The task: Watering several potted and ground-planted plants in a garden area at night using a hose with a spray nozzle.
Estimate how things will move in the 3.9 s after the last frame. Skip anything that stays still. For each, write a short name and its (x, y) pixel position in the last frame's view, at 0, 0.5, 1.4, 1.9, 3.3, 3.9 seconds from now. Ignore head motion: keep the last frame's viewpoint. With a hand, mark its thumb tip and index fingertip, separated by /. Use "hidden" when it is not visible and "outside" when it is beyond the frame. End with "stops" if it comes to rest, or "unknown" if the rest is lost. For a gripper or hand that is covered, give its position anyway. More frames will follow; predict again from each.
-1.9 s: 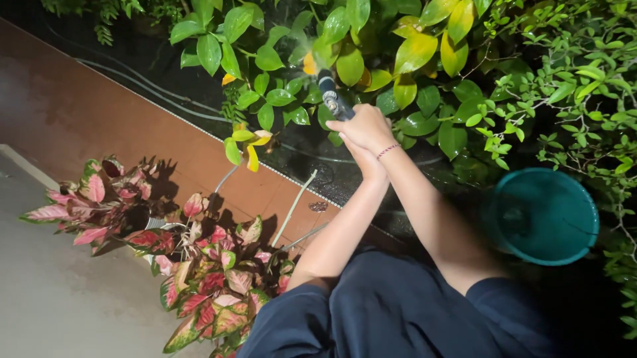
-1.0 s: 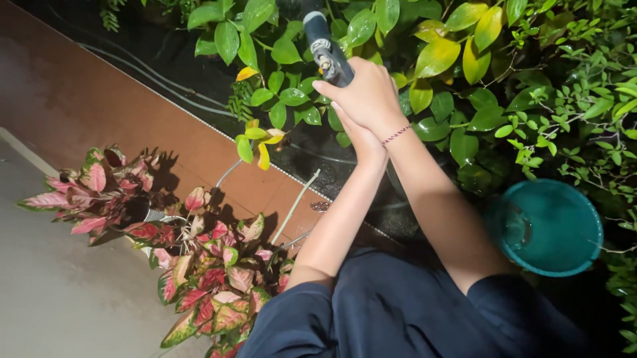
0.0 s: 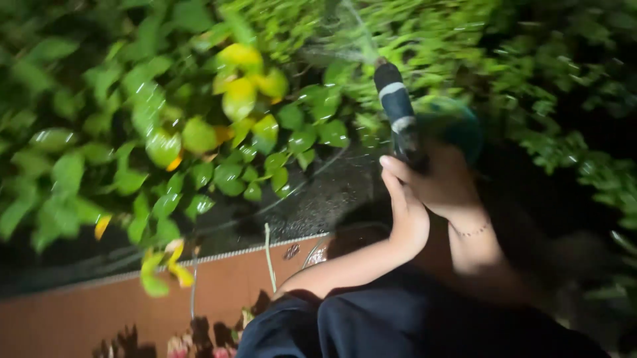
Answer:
black hose spray nozzle: (400, 116) (600, 141) outside outside outside outside
left hand: (408, 182)/(393, 157) (548, 210)/(528, 181) outside outside outside outside
right hand: (386, 162)/(405, 152) (572, 172)/(585, 179) outside outside outside outside

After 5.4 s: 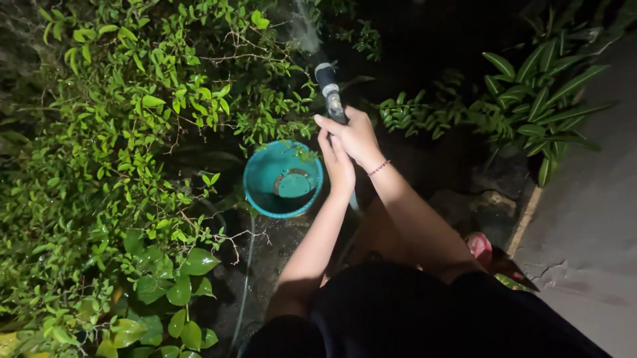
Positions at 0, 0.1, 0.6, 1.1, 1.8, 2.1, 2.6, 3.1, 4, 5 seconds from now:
black hose spray nozzle: (331, 94) (330, 97) (410, 90) (525, 118) (533, 154) (521, 166) (500, 166) (455, 136) (348, 52) (407, 70)
left hand: (335, 137)/(328, 123) (334, 138)/(328, 125) (388, 134)/(381, 117) (477, 158)/(467, 135) (488, 187)/(487, 175) (483, 195)/(481, 189) (463, 200)/(461, 186) (424, 171)/(422, 155) (338, 104)/(335, 90) (374, 120)/(374, 104)
right hand: (320, 119)/(333, 128) (319, 122)/(332, 131) (387, 109)/(389, 121) (492, 131)/(486, 139) (506, 161)/(501, 169) (497, 172)/(492, 182) (478, 175)/(476, 183) (436, 150)/(440, 149) (332, 81)/(344, 83) (377, 92)/(380, 105)

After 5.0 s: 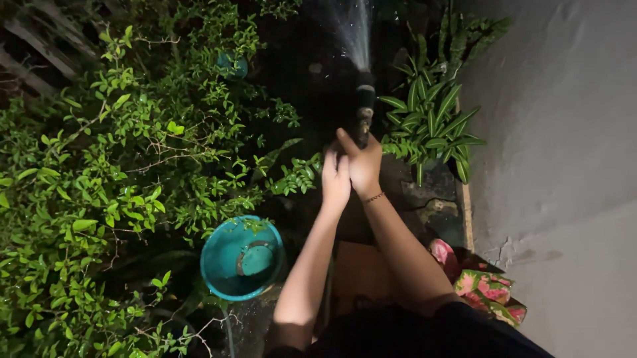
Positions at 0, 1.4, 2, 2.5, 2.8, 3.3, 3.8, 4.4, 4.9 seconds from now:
black hose spray nozzle: (365, 107) (331, 167) (287, 214) (283, 225) (298, 222) (300, 236) (293, 239) (302, 214) (328, 211)
left hand: (345, 156)/(342, 141) (330, 198)/(325, 191) (309, 218)/(301, 221) (305, 242)/(307, 240) (302, 246)/(316, 239) (307, 250)/(323, 240) (305, 255)/(316, 241) (319, 236)/(324, 234) (325, 226)/(326, 219)
right hand: (343, 131)/(348, 142) (320, 181)/(325, 191) (284, 232)/(300, 230) (281, 241)/(294, 232) (293, 239)/(307, 239) (298, 254)/(312, 247) (294, 256)/(307, 246) (300, 236)/(311, 224) (315, 229)/(321, 218)

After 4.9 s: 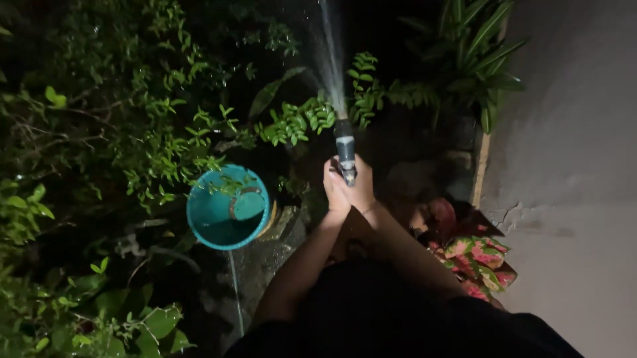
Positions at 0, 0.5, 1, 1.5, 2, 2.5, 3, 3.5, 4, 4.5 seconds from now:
black hose spray nozzle: (345, 151) (348, 156) (357, 152) (374, 145) (379, 123) (357, 121) (351, 109) (343, 87) (401, 62) (423, 55)
left hand: (339, 166)/(340, 158) (332, 158)/(342, 153) (352, 172)/(347, 159) (367, 165)/(362, 151) (359, 143)/(366, 139) (366, 141)/(362, 134) (358, 139)/(351, 139) (342, 117)/(346, 108) (378, 110)/(371, 85) (406, 110)/(392, 78)
right hand: (329, 170)/(338, 158) (330, 172)/(338, 158) (333, 169)/(341, 157) (349, 158)/(358, 151) (355, 139)/(365, 138) (344, 141)/(354, 135) (340, 131)/(350, 121) (329, 111)/(340, 105) (375, 79)/(377, 90) (396, 69)/(398, 82)

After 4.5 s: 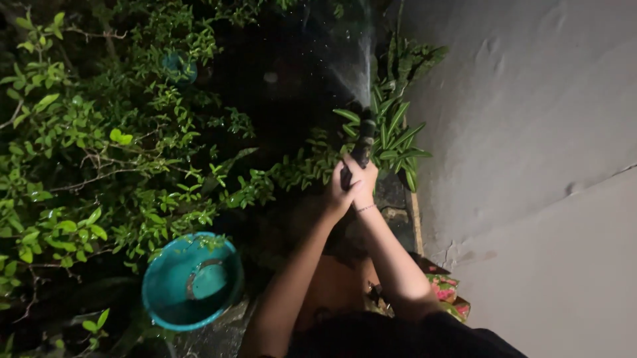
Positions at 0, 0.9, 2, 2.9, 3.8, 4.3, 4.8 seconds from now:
black hose spray nozzle: (364, 140) (366, 147) (381, 184) (321, 227) (293, 254) (294, 249) (285, 252)
left hand: (361, 183)/(344, 159) (364, 190)/(349, 168) (374, 221)/(364, 202) (338, 267)/(318, 248) (315, 296)/(296, 272) (313, 288)/(289, 271) (308, 288)/(277, 276)
right hand: (346, 153)/(350, 163) (350, 163)/(354, 173) (362, 195)/(365, 205) (313, 257)/(314, 247) (290, 277)/(298, 269) (293, 270)/(300, 260) (287, 273)/(292, 259)

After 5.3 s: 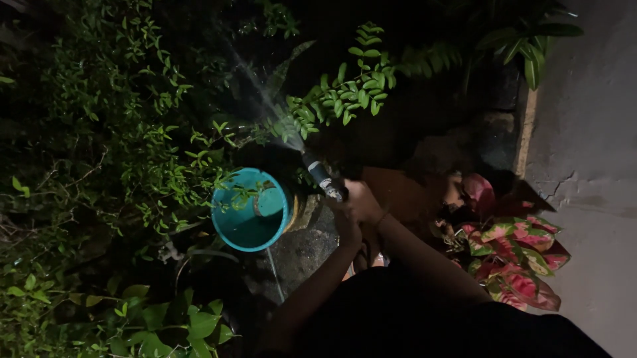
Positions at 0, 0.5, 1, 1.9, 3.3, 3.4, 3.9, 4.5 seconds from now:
black hose spray nozzle: (323, 179) (317, 151) (292, 90) (289, 100) (312, 89) (311, 90) (314, 91) (319, 100)
left hand: (347, 209)/(326, 196) (345, 184)/(326, 168) (313, 127)/(301, 119) (312, 134)/(301, 125) (324, 131)/(313, 117) (324, 133)/(312, 120) (327, 135)/(316, 119) (334, 141)/(323, 124)
right hand: (330, 202)/(330, 184) (317, 178)/(332, 176) (285, 117)/(304, 125) (286, 125)/(305, 132) (298, 114)/(313, 121) (298, 116)/(314, 124) (301, 118)/(319, 126) (309, 126)/(327, 129)

